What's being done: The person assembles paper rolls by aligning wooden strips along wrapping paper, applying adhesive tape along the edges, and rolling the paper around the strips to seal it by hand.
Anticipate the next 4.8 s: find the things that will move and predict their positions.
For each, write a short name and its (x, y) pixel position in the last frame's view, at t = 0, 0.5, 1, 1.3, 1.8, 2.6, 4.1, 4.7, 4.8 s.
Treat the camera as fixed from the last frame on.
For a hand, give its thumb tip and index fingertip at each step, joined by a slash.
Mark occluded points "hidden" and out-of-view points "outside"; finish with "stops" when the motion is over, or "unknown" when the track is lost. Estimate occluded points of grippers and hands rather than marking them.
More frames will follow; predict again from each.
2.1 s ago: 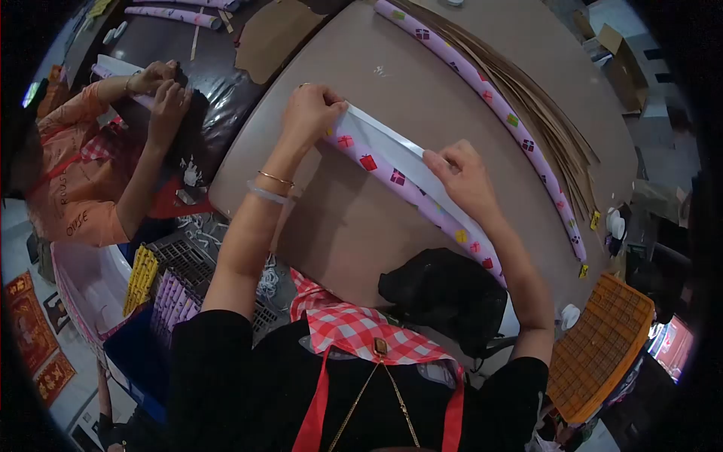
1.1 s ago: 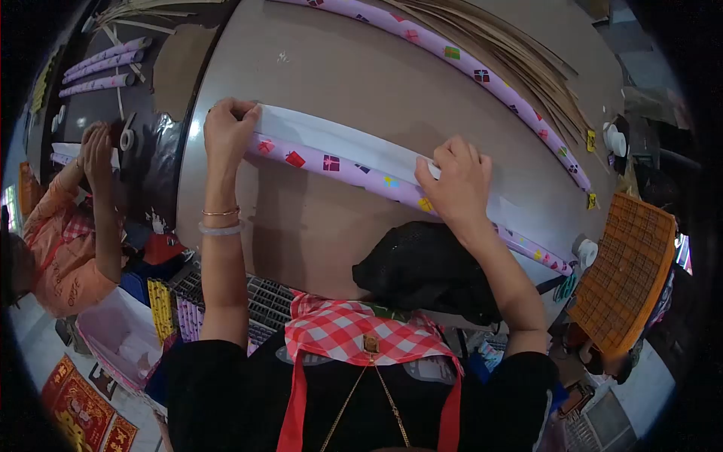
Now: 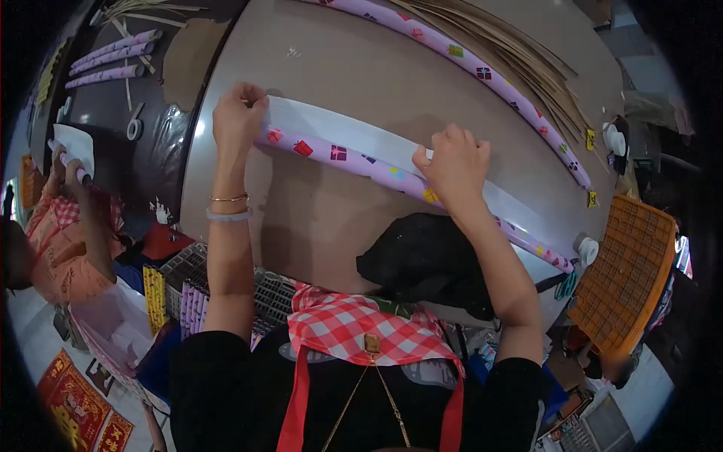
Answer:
purple gift-print paper roll with loose white flap: (395, 169) (421, 182) (440, 191) (456, 200) stops
small white tape roll: (428, 155) (425, 150) (530, 217) (559, 237) (548, 230) (541, 224) (520, 206) stops
left hand: (264, 99)/(258, 95) (400, 132)/(391, 123) (393, 135)/(384, 125) (394, 136)/(386, 128) (390, 136)/(385, 128) (389, 138)/(382, 127) (386, 141)/(386, 129) (497, 179)/(493, 170) (509, 192)/(505, 184)
right hand: (425, 151)/(435, 150) (422, 149)/(434, 148) (516, 214)/(527, 210) (551, 233)/(553, 231) (544, 224)/(549, 225) (539, 219)/(545, 223) (518, 207)/(526, 204) stops

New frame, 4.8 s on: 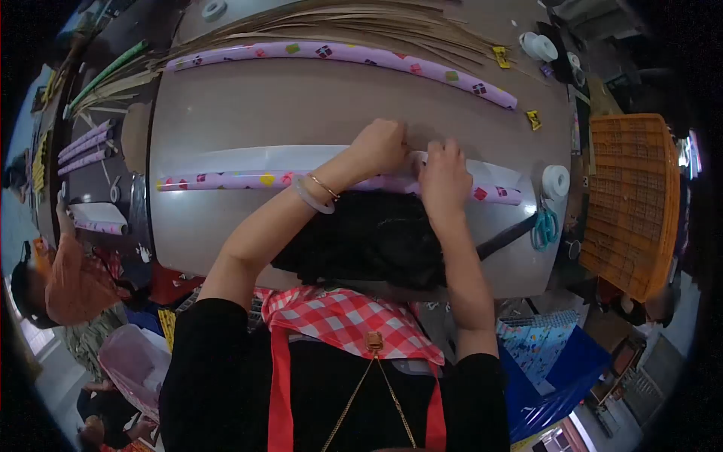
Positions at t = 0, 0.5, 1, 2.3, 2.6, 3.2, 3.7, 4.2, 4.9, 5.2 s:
purple gift-print paper roll with loose white flap: (341, 175) (370, 183) (383, 187) (380, 185) (378, 180) (388, 177) (388, 173) (406, 172) (393, 172) (390, 174)
small white tape roll: (421, 157) (507, 176) (531, 180) (524, 174) (524, 175) (522, 174) (527, 174) (531, 173) stops
left hand: (403, 146)/(397, 140) (412, 155)/(399, 149) (413, 155)/(401, 150) (406, 155)/(420, 141) (414, 155)/(439, 159) (500, 178)/(504, 172) (518, 175)/(526, 166) (518, 169)/(515, 166) stops
right hand: (421, 159)/(433, 155) (489, 175)/(500, 174) (517, 177)/(525, 180) (513, 170)/(527, 174) (512, 171)/(527, 175) (511, 178)/(527, 171) (519, 184)/(535, 163) (546, 243)/(556, 233) (536, 249)/(549, 243) (541, 231)/(550, 233)

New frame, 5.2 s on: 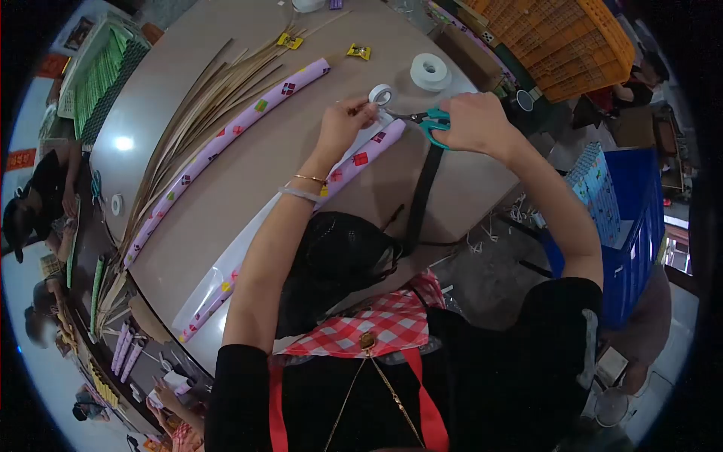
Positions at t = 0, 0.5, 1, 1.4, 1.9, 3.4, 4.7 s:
purple gift-print paper roll with loose white flap: (299, 208) (293, 204) (293, 205) (291, 206) (289, 206) (255, 250) (211, 305)
small white tape roll: (381, 95) (381, 94) (380, 95) (381, 95) (380, 95) (384, 74) (384, 74)
teal-handled scissors: (427, 122) (423, 118) (420, 119) (415, 119) (413, 122) (463, 143) hidden
left hand: (374, 105)/(376, 104) (371, 103)/(374, 106) (372, 102)/(375, 107) (372, 103)/(376, 105) (372, 103)/(376, 104) (196, 280)/(192, 271) (175, 328)/(176, 323)
right hand: (440, 129)/(456, 120) (439, 127)/(454, 119) (433, 127)/(452, 118) (424, 130)/(444, 123) (421, 130)/(441, 126) (462, 164)/(465, 156) (174, 322)/(171, 318)

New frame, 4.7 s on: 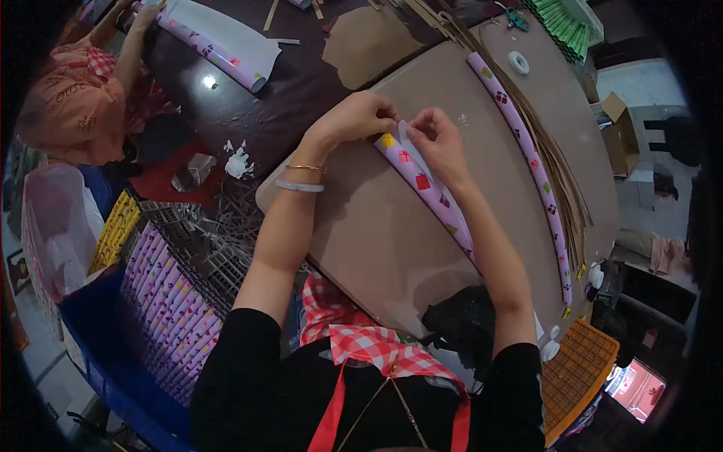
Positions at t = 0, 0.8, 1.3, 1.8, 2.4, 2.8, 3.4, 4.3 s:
purple gift-print paper roll with loose white flap: (458, 228) (454, 224) (446, 220) stops

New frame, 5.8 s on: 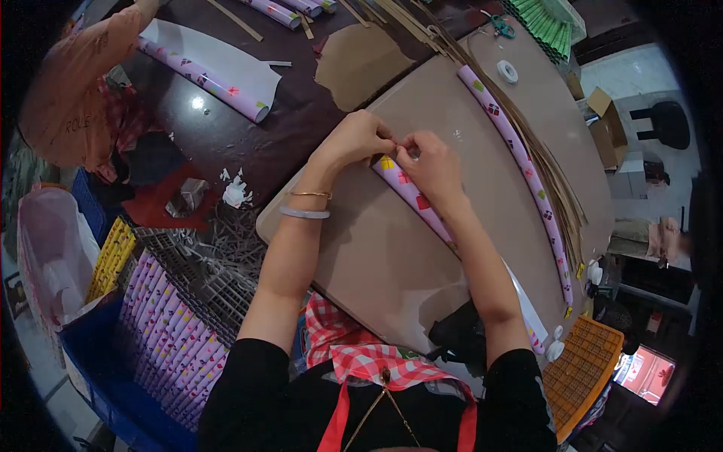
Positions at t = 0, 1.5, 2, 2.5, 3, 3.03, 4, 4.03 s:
purple gift-print paper roll with loose white flap: (448, 237) (458, 242) (492, 276) (499, 288) (485, 280) (486, 281) (505, 292) (505, 292)
white tape backing strip: hidden (497, 249) (518, 284) stops
thin brown wooden strip: hidden hidden hidden hidden hidden hidden (601, 215) (610, 227)
left hand: (390, 150)/(391, 148) (392, 141)/(386, 133) (426, 222)/(451, 207) (448, 255)/(467, 243) (453, 261)/(472, 238) (455, 264)/(475, 241) (566, 307)/(584, 301) (576, 304)/(595, 297)
right hand: (402, 148)/(409, 148) (545, 317)/(546, 317) (527, 340)/(538, 333) (532, 348)/(540, 342) (574, 290)/(576, 285) (577, 277)/(579, 272) (611, 245)/(612, 241) (617, 256)/(618, 252)

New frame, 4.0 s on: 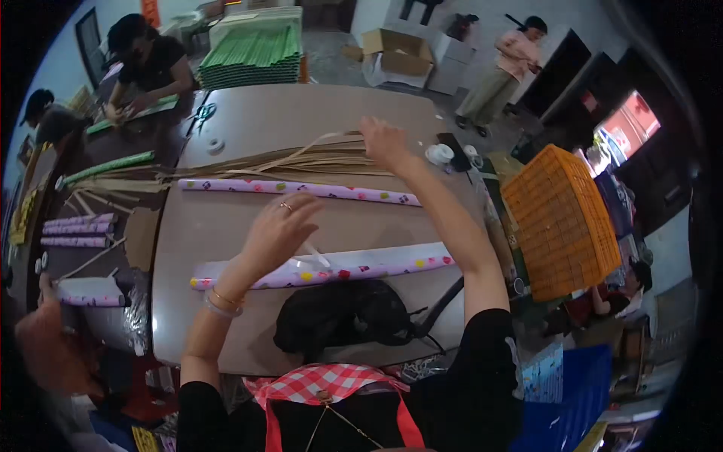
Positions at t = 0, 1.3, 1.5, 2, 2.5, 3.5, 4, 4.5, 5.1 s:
purple gift-print paper roll with loose white flap: (341, 268) (341, 268) (341, 268) (341, 268) (341, 268) (309, 281) (314, 283) (320, 286) (323, 288)
thin brown wooden strip: (330, 134) (363, 294) (351, 299) (346, 315) (327, 316) (253, 266) (257, 268) (261, 270) (264, 273)
left hand: (313, 227)/(317, 203) (293, 294)/(291, 291) (282, 299)/(284, 299) (276, 316)/(281, 327) (259, 318)/(258, 321) (190, 273)/(187, 273) (192, 276)/(189, 275) (196, 277)/(192, 277) (197, 278)/(194, 280)
right hand: (369, 135)/(370, 131) (407, 299)/(407, 311) (392, 306)/(388, 315) (378, 307)/(379, 311) (362, 310)/(365, 315) (264, 267)/(273, 270) (264, 269)/(272, 268) (265, 270)/(275, 269) (268, 272)/(279, 271)

